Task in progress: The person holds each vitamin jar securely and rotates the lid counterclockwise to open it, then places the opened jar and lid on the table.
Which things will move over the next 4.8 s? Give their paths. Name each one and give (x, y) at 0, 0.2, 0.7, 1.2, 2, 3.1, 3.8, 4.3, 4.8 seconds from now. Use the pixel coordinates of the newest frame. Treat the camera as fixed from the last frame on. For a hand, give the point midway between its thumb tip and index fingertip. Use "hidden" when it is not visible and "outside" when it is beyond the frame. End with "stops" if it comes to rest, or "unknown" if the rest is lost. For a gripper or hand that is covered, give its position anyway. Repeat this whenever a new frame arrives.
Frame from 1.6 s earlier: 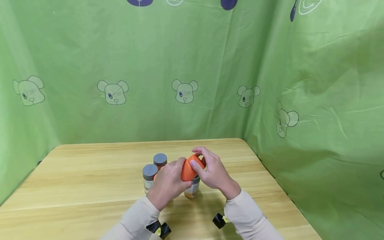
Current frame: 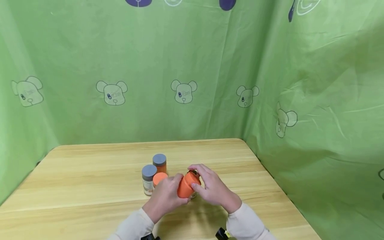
orange lid of the orange jar: (193, 181) (192, 183) (192, 186) (191, 190) (190, 186) stops
right hand: (199, 175) (198, 174) (197, 181) (198, 188) (195, 182) (194, 184) (194, 182) stops

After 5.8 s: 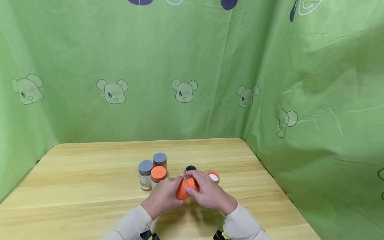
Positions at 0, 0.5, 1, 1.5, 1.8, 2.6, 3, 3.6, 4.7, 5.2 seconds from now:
orange vitamin jar: (181, 193) (179, 191) (171, 191) (156, 192) (144, 191) (138, 190) stops
orange lid of the orange jar: (192, 185) (195, 183) (206, 181) (210, 186) (210, 187) (210, 185) (210, 184) (213, 184) stops
gray white-labeled jar with foil seal: (155, 184) (155, 184) (155, 184) (155, 184) (155, 184) (155, 184) (155, 184) (155, 184) (164, 189) (173, 196)
orange lid of the gray jar: (158, 173) (158, 173) (158, 173) (158, 173) (158, 173) (158, 173) (158, 173) (158, 173) (163, 174) (171, 179)
left hand: (194, 190) (191, 189) (181, 190) (168, 190) (157, 191) (149, 187) (149, 185) (154, 177) (164, 184) (168, 186)
right hand: (194, 181) (197, 179) (207, 180) (219, 188) (220, 190) (221, 189) (219, 184) (189, 172) (171, 176) (177, 178)

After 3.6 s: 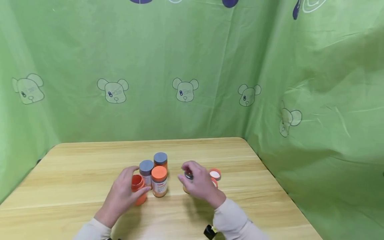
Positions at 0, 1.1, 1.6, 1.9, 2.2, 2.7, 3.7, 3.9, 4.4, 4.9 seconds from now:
gray white-labeled jar with foil seal: (160, 187) (164, 190) (172, 196) (175, 200) (176, 199) (177, 198) stops
orange lid of the gray jar: (159, 173) (163, 174) (172, 179) (176, 181) (178, 181) (184, 185) stops
left hand: (155, 177) (165, 184) (169, 186) (175, 187) (186, 191) stops
right hand: (190, 172) (172, 176) (178, 178) (181, 179) (181, 180) (188, 182) (190, 181) stops

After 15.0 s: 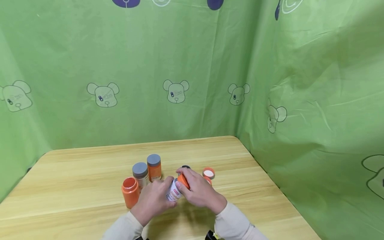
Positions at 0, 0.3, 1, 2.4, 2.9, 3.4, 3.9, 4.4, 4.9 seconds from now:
gray white-labeled jar with foil seal: (175, 192) (175, 192) (175, 192) (173, 187) (172, 184) (171, 183) (168, 184) stops
orange lid of the gray jar: (184, 181) (183, 182) (184, 182) (202, 169) (214, 172) (219, 179) (218, 182) stops
left hand: (185, 190) (185, 190) (186, 190) (183, 189) (183, 187) (181, 185) (178, 184) (176, 184) (176, 177)
right hand: (185, 176) (186, 178) (186, 176) (204, 166) (219, 171) (228, 181) (227, 185) (223, 176) (192, 161)

